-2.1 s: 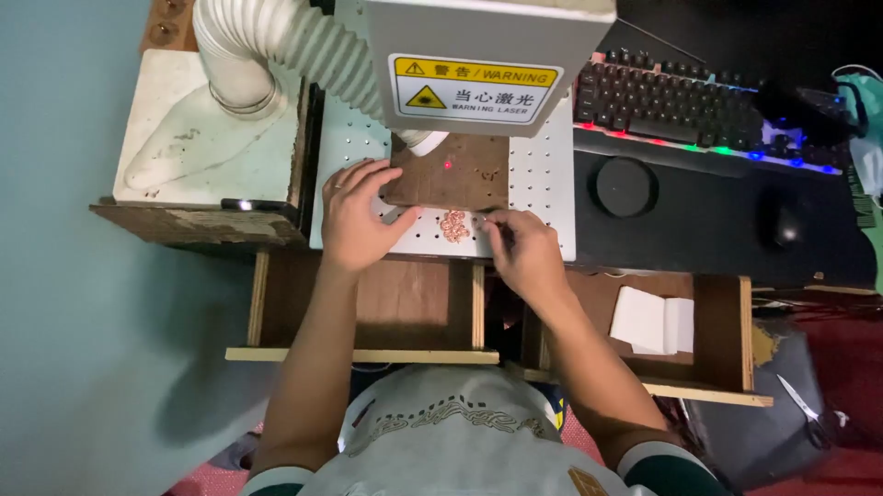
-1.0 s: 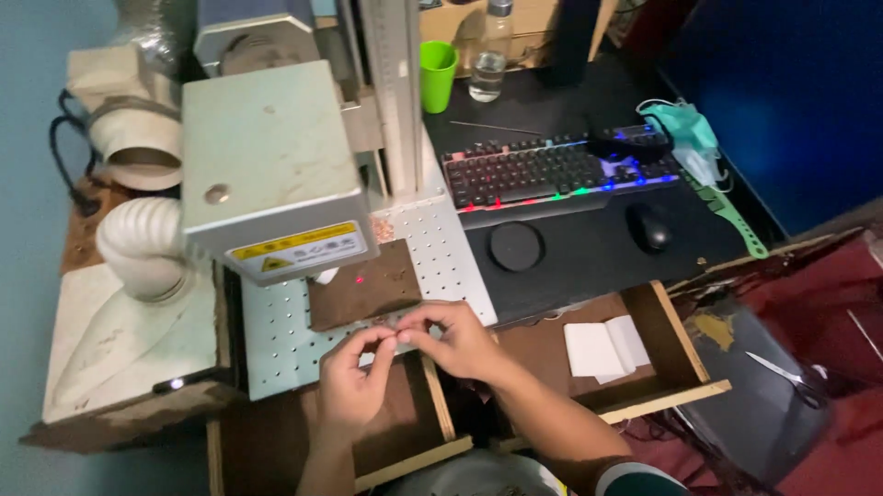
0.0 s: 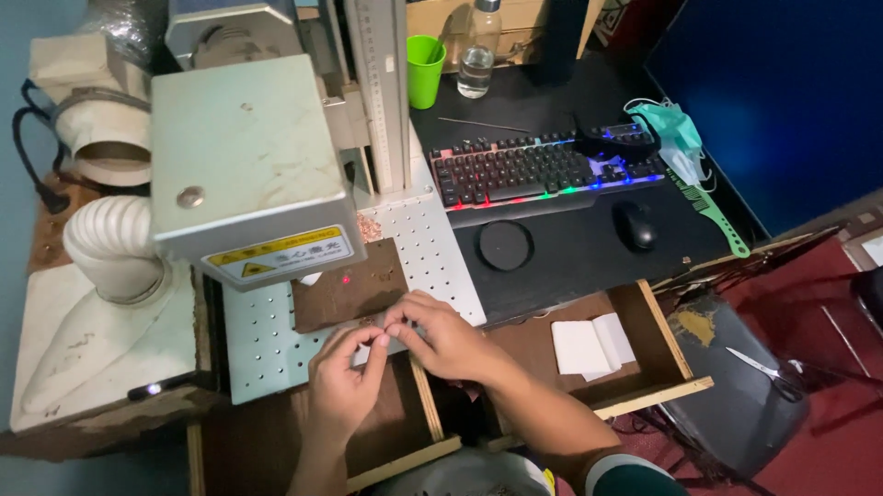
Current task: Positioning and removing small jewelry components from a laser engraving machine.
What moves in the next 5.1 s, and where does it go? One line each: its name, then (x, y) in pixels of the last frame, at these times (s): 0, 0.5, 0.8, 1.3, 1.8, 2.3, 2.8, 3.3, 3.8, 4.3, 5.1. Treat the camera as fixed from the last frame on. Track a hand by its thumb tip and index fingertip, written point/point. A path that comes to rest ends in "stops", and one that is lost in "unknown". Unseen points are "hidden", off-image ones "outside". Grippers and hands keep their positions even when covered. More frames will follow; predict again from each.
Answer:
small rose-gold charm: (384, 331) (369, 315) (358, 295) (352, 286) (348, 286) (354, 284) (349, 287) stops
left hand: (384, 339)/(385, 335) (319, 299)/(309, 293) (319, 302)/(306, 287) (317, 309)/(305, 296) (319, 310)/(303, 296) (320, 311)/(306, 295) (320, 312)/(306, 298) (320, 311)/(306, 296) (320, 310)/(306, 296) (335, 327)/(295, 291) (328, 317)/(292, 284)
right hand: (391, 328)/(386, 331) (367, 308)/(369, 307) (356, 290)/(360, 285) (356, 280)/(354, 277) (365, 281)/(355, 279) (358, 275)/(355, 274) (355, 272)/(350, 273) (355, 286)/(352, 283) (353, 290)/(356, 279) (379, 325)/(387, 253) (374, 325)/(390, 260)

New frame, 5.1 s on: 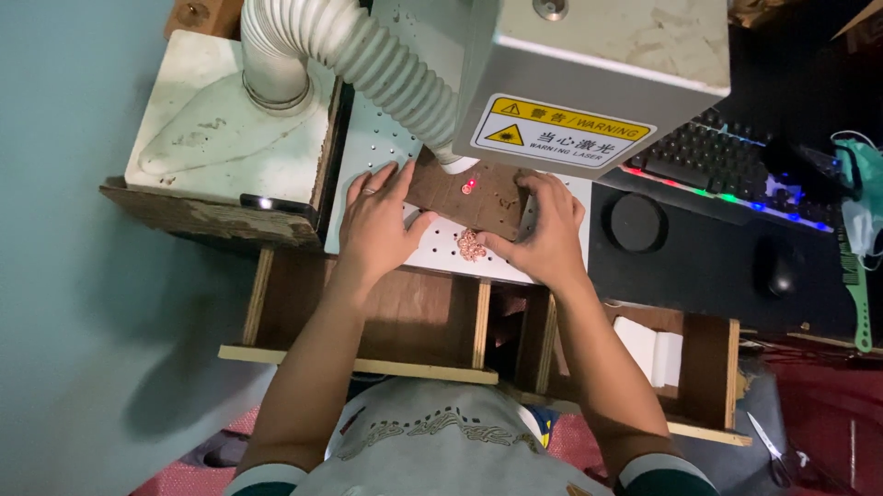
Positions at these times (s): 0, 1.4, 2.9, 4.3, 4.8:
left hand: (433, 212)/(410, 161) (432, 212)/(411, 162) (436, 215)/(408, 159) (428, 215)/(418, 177) (430, 215)/(418, 177)
right hand: (477, 241)/(521, 183) (475, 243)/(519, 183) (486, 238)/(541, 173) (502, 243)/(500, 248) (499, 242)/(496, 236)

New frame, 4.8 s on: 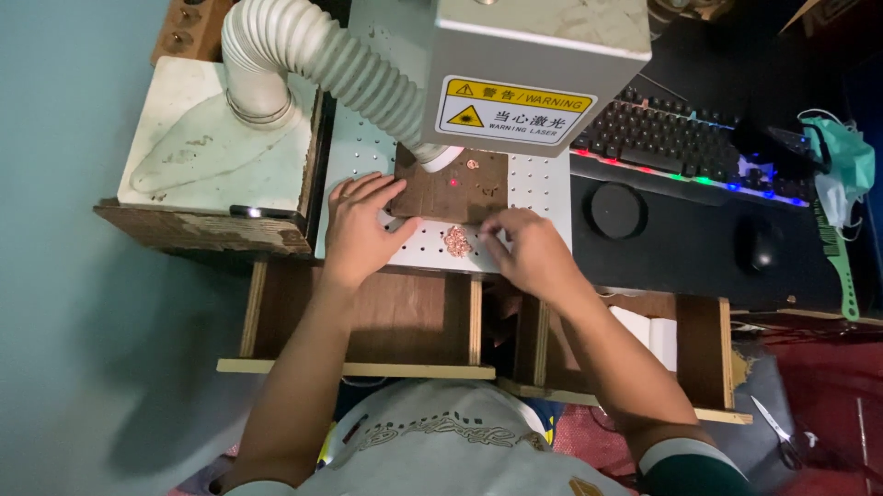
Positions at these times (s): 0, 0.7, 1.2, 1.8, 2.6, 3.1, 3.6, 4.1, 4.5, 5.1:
small rose-gold charm: (480, 233) (444, 201) (449, 198) (450, 193) stops
right hand: (486, 237)/(482, 232) (453, 203)/(449, 198) (458, 197)/(449, 194) (456, 183)/(457, 181) (462, 193)/(455, 188) (457, 192)/(456, 185) (484, 219)/(500, 178) (485, 223)/(505, 188) stops

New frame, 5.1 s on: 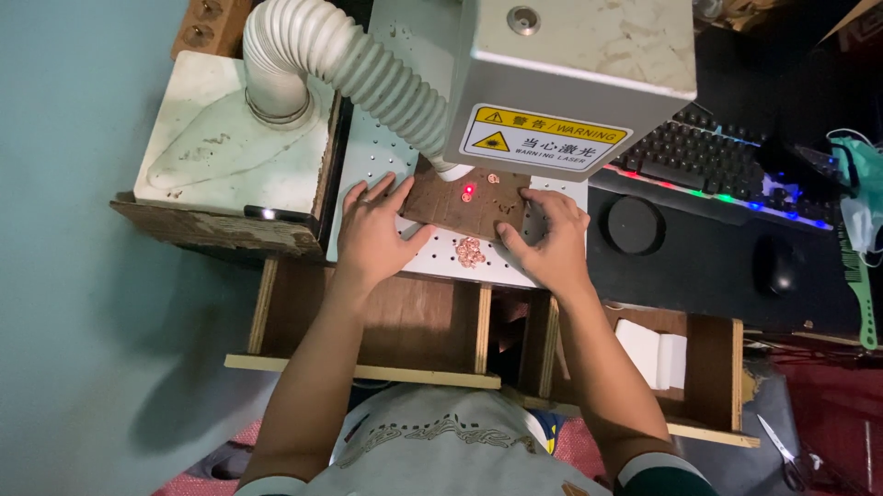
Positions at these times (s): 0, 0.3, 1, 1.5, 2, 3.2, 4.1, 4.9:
left hand: (433, 226)/(411, 177) (431, 227)/(411, 178) (432, 227)/(408, 175) (433, 228)/(409, 177) (432, 229)/(409, 175) (431, 227)/(410, 178) (433, 225)/(416, 179) (467, 250)/(470, 239)
right hand: (501, 228)/(524, 196) (501, 227)/(524, 196) (502, 226)/(526, 195) (502, 228)/(528, 193) (504, 227)/(529, 193) (498, 171)/(491, 169) (487, 255)/(487, 243) (474, 240)/(476, 233)

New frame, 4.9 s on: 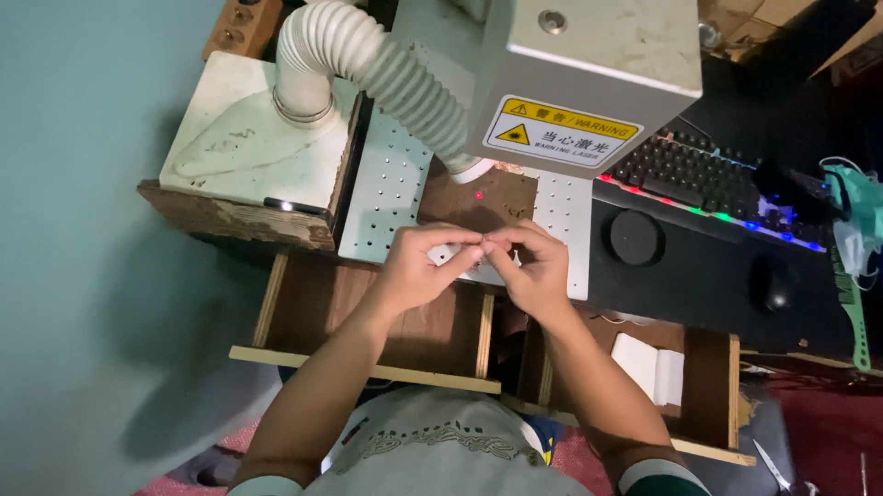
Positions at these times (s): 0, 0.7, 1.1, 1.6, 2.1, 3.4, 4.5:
small rose-gold charm: (483, 242) (488, 238) (482, 227) (476, 205) stops
left hand: (477, 252)/(481, 241) (481, 244)/(484, 238) (436, 205)/(430, 193) (438, 211)/(429, 190) (438, 212)/(430, 190) (445, 228)/(424, 179) (446, 227)/(421, 178)
right hand: (484, 243)/(486, 236) (497, 234)/(488, 242) (489, 224)/(487, 225) (483, 201)/(484, 203) (491, 208)/(484, 202) (505, 241)/(526, 190) (505, 242)/(527, 192)

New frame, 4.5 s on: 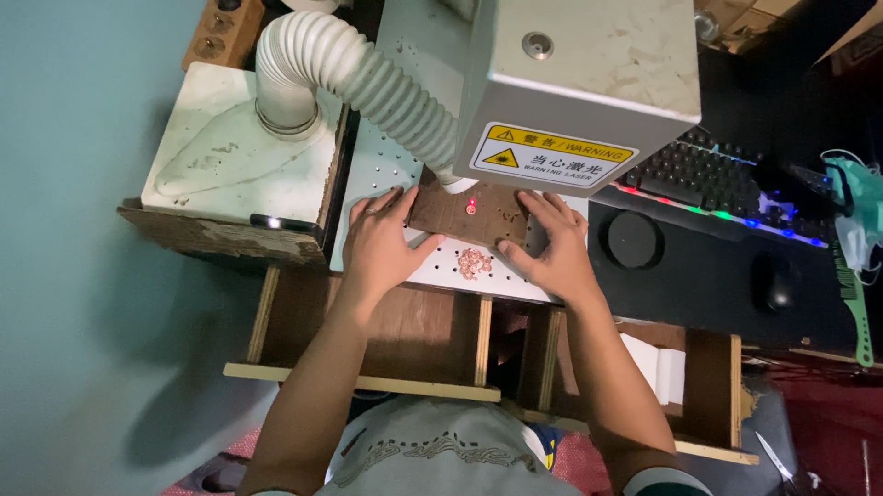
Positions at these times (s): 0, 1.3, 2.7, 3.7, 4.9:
small rose-gold charm: hidden hidden hidden (491, 258) (473, 209)
left hand: (441, 236)/(413, 186) (441, 241)/(416, 184) (433, 238)/(432, 204) stops
right hand: (502, 250)/(522, 197) (516, 228)/(535, 191) (511, 200)/(511, 197) (505, 259)/(500, 251) (476, 200)/(473, 199)

